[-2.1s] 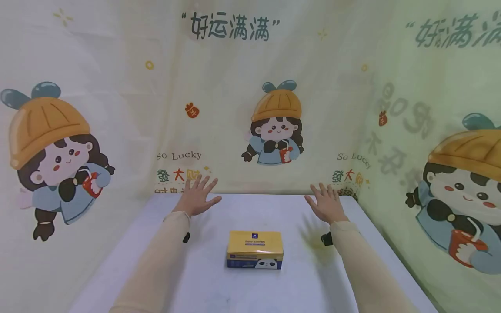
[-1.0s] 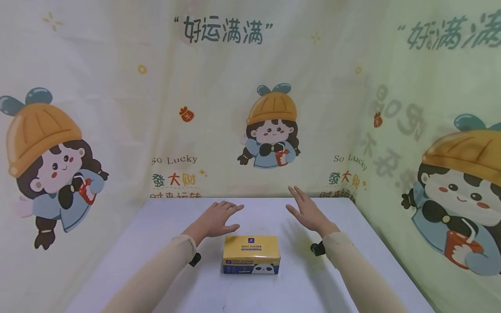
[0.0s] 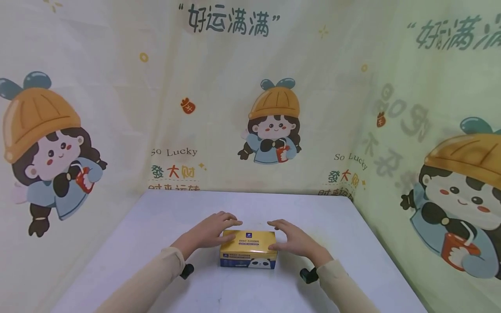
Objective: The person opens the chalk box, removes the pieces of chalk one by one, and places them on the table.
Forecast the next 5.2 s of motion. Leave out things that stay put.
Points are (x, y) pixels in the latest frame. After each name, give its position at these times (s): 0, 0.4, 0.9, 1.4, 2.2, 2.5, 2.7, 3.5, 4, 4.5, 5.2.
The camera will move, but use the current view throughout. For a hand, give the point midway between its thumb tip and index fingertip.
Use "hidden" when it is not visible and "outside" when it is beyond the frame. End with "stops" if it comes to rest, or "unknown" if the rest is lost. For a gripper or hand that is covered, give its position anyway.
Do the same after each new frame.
left hand: (238, 234) (239, 242) (238, 247) (238, 248) (239, 250) (238, 249) (240, 247) (229, 228) (234, 231) (236, 239) (234, 234)
right hand: (266, 238) (264, 245) (267, 246) (266, 246) (267, 248) (268, 248) (268, 248) (269, 250) (270, 249) (270, 248) (270, 233)

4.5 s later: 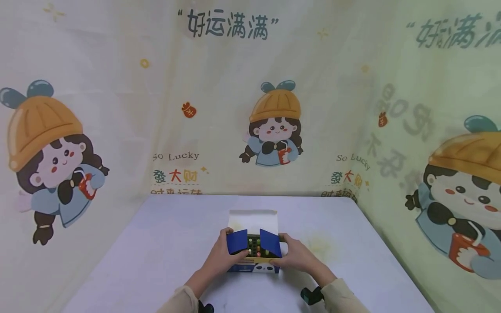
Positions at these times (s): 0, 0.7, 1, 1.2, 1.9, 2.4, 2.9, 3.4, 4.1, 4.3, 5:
left hand: (239, 242) (236, 237) (232, 235) (228, 231) (216, 231) (217, 230) (234, 235) (247, 240) stops
right hand: (273, 251) (273, 236) (278, 230) (282, 227) (286, 243) (282, 242) (277, 245) (271, 251) stops

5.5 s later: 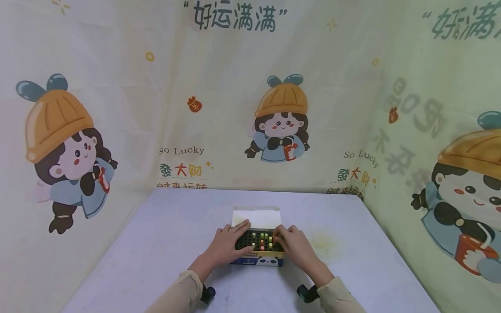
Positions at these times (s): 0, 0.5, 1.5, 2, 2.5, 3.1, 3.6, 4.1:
orange chalk stick: (274, 239) (274, 239) (274, 236) (274, 237) (274, 234) (278, 227) (282, 224) (286, 222)
right hand: (275, 241) (274, 241) (273, 240) (273, 243) (274, 241) (277, 231) (281, 228) (285, 226)

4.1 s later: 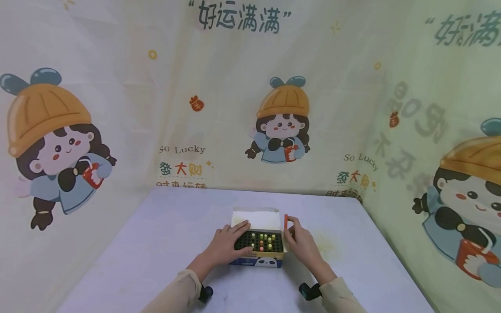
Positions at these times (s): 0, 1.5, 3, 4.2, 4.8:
orange chalk stick: (286, 223) (305, 224) (326, 241) (324, 243) (326, 246)
right hand: (285, 226) (306, 227) (329, 248) (328, 250) (330, 243)

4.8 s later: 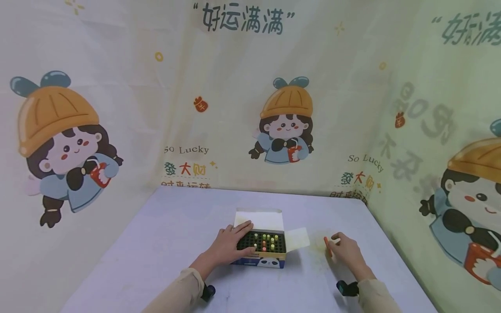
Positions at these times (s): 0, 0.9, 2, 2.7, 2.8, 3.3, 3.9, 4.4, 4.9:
right hand: (333, 244) (324, 224) (289, 223) (278, 237) (277, 240) (276, 242) (275, 239) (276, 234) (276, 239)

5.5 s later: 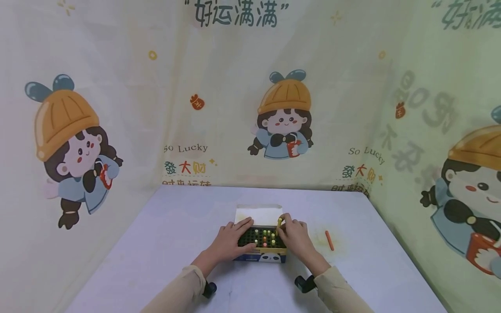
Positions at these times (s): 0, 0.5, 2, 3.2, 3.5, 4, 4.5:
yellow chalk stick: (279, 226) (278, 225) (305, 217) (322, 234) (327, 236) (327, 237) hidden
right hand: (279, 227) (278, 229) (308, 222) (327, 244) (328, 239) (329, 245) (329, 243)

